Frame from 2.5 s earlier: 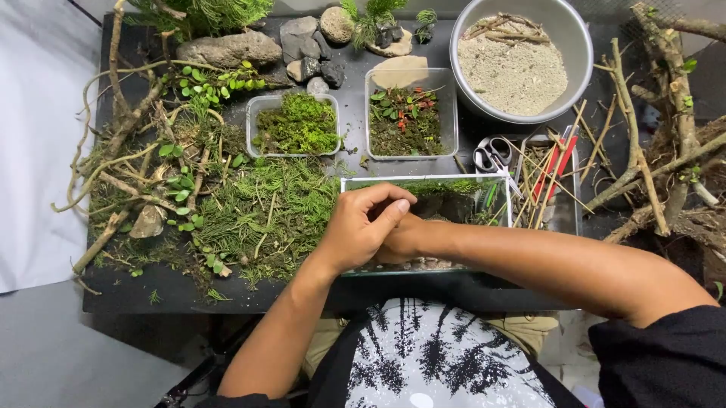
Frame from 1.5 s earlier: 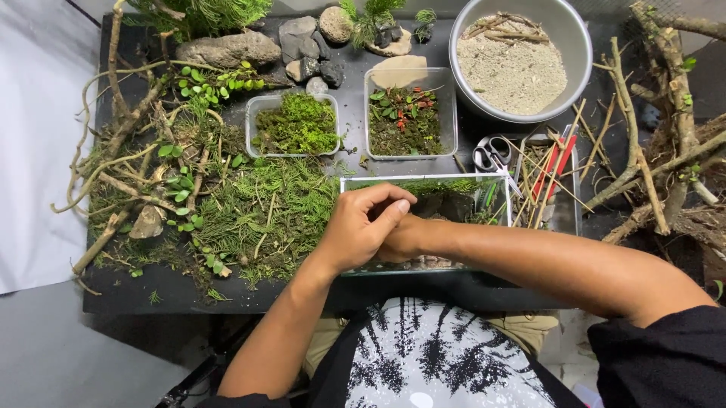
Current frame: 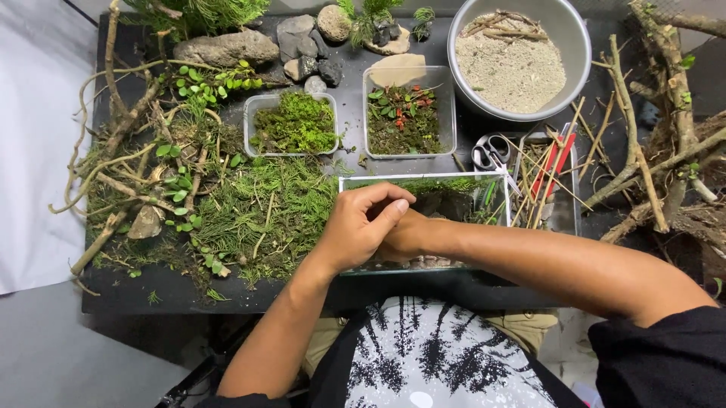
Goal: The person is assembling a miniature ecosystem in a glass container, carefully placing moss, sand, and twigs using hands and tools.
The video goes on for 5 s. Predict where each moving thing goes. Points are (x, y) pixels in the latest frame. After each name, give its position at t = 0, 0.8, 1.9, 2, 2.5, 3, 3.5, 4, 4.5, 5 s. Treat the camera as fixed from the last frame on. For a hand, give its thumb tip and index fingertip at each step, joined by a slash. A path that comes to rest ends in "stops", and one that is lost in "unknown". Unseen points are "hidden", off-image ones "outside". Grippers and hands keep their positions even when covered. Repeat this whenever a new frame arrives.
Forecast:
small pinkish pebble: hidden hidden hidden hidden hidden hidden (530, 246) (483, 237) (464, 218) (444, 215)
left hand: (404, 199)/(416, 198) (410, 210)/(421, 213) (430, 240)/(432, 242) (429, 238)/(431, 242) (432, 235)/(431, 242) (432, 234)/(431, 242) (505, 242)/(517, 241) (475, 237)/(480, 230) (458, 219)/(457, 210) (439, 211)/(438, 216)
right hand: (378, 251)/(385, 243) (466, 214)/(460, 218) (547, 219)/(541, 208) (544, 220)/(540, 209) (537, 227)/(541, 217) (555, 224)/(553, 217) (521, 255)/(532, 241) (485, 242)/(486, 225) (465, 221)/(465, 210) (444, 216)/(443, 208)

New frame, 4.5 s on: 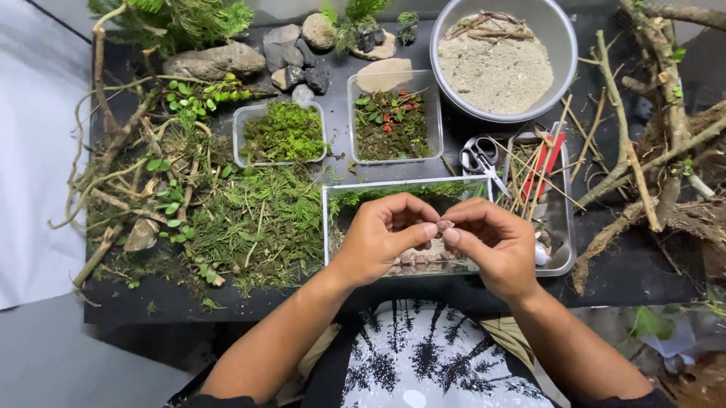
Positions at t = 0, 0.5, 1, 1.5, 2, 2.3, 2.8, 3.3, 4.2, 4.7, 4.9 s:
small pinkish pebble: (444, 227) (425, 224) (418, 226) (395, 238) hidden hidden hidden hidden hidden hidden hidden
left hand: (438, 228)/(438, 218) (420, 220)/(421, 225) (418, 217)/(419, 216) (388, 205)/(396, 190) (388, 186)/(399, 181) (386, 184)/(397, 179) (388, 187)/(399, 182) (389, 187)/(400, 182) (392, 187)/(402, 184) (427, 224)/(425, 229) (428, 245)/(424, 251)
right hand: (445, 230)/(445, 218) (424, 225)/(422, 217) (422, 224)/(415, 223) (400, 237)/(398, 233) (357, 253)/(364, 247) (346, 251)/(350, 235) (350, 244)/(360, 241) (356, 241)/(359, 239) (395, 264)/(406, 258) (574, 185)/(574, 180) (549, 203)/(544, 199)

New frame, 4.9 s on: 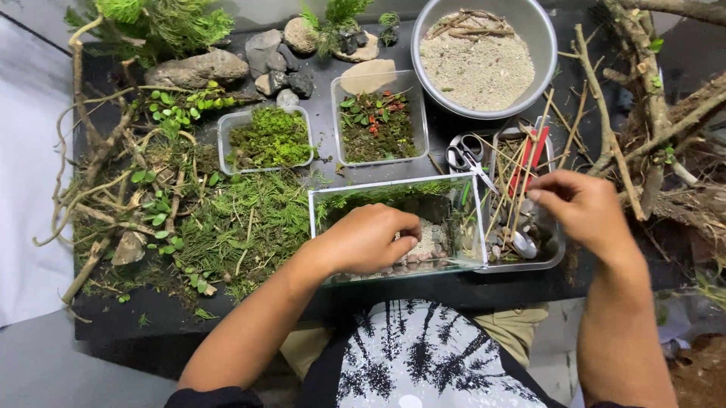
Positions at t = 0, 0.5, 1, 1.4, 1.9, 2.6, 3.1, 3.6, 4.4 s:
metal spoon: (524, 244) (524, 244) (527, 232) (528, 224) stops
right hand: (533, 194)/(528, 190) (542, 228)/(538, 215) (519, 234)/(516, 225) (523, 238)/(525, 233) (505, 254)/(499, 249) (520, 250)/(513, 245) (512, 251)/(510, 245) (508, 251)/(508, 245) (533, 251)/(528, 250)

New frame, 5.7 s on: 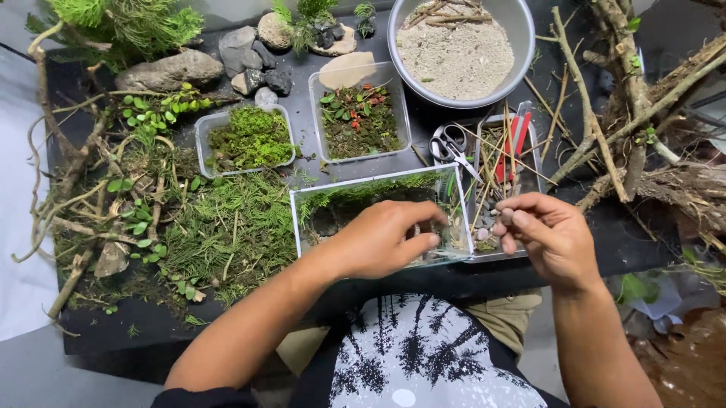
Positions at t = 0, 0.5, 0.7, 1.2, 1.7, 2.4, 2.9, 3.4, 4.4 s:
small grey-brown pebble: (503, 212) (455, 220) (450, 223) hidden hidden hidden hidden hidden hidden
left hand: (437, 239)/(445, 229) (450, 218)/(453, 213) (445, 224)/(446, 219) (417, 237)/(413, 245) (422, 244)/(418, 247) (419, 248)/(414, 247) (420, 243)/(413, 248) (422, 239)/(417, 247) (428, 243)/(420, 244)
right hand: (512, 218)/(499, 205) (460, 217)/(464, 215) (462, 208)/(462, 211) (482, 205)/(479, 214) (479, 208)/(477, 217) (474, 206)/(473, 215) stops

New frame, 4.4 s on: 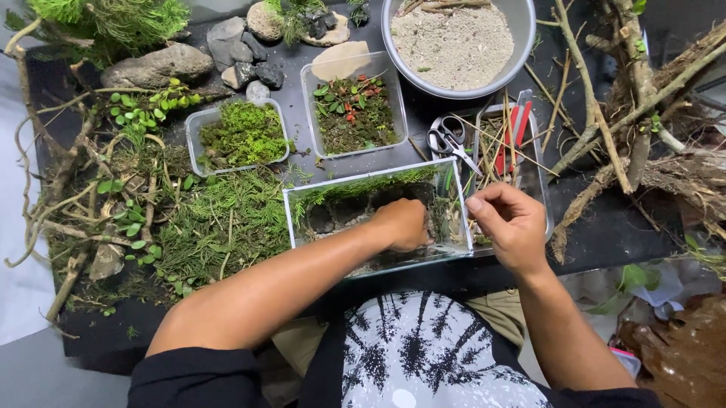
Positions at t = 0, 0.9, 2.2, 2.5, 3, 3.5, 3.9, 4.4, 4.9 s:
left hand: (427, 239)/(419, 240) (427, 244)/(410, 245) (347, 241)/(361, 248) (354, 252)/(355, 249) (345, 250)/(342, 252) (353, 253)/(348, 255) (356, 253)/(348, 257) (349, 251)/(339, 260) (330, 246)/(327, 254)
right hand: (470, 198)/(470, 206) (531, 191)/(528, 185) (504, 208)/(494, 196) (403, 234)/(390, 232) (375, 252)/(373, 252) (393, 252)/(391, 253) (398, 250)/(391, 254) (391, 247)/(393, 253) (366, 248)/(377, 250)

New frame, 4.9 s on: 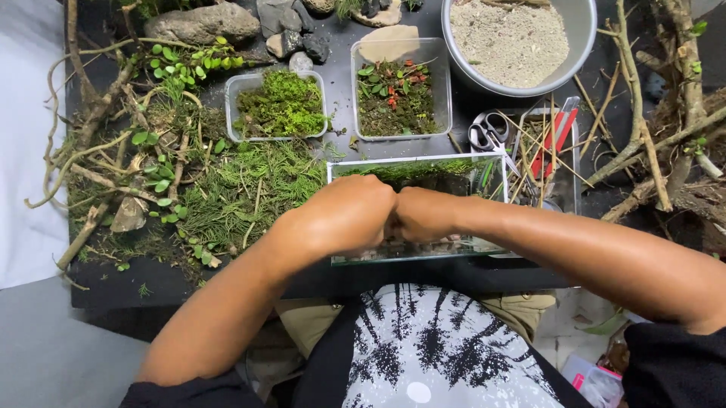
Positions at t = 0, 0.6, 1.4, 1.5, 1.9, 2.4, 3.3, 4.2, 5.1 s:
left hand: (373, 222)/(368, 230) (377, 218)/(362, 236) (378, 218)/(366, 232) (384, 219)/(374, 230) (364, 236)/(375, 241) (384, 232)/(391, 236) (382, 229)/(387, 237) (425, 220)/(413, 226) (401, 191)/(399, 211)
right hand: (397, 233)/(407, 236) (386, 237)/(393, 239) (400, 236)/(402, 237) (411, 234)/(414, 236) (510, 197)/(493, 188) (517, 207)/(507, 200) (516, 206)/(508, 201) (570, 161)/(570, 160) (563, 186)/(567, 184)

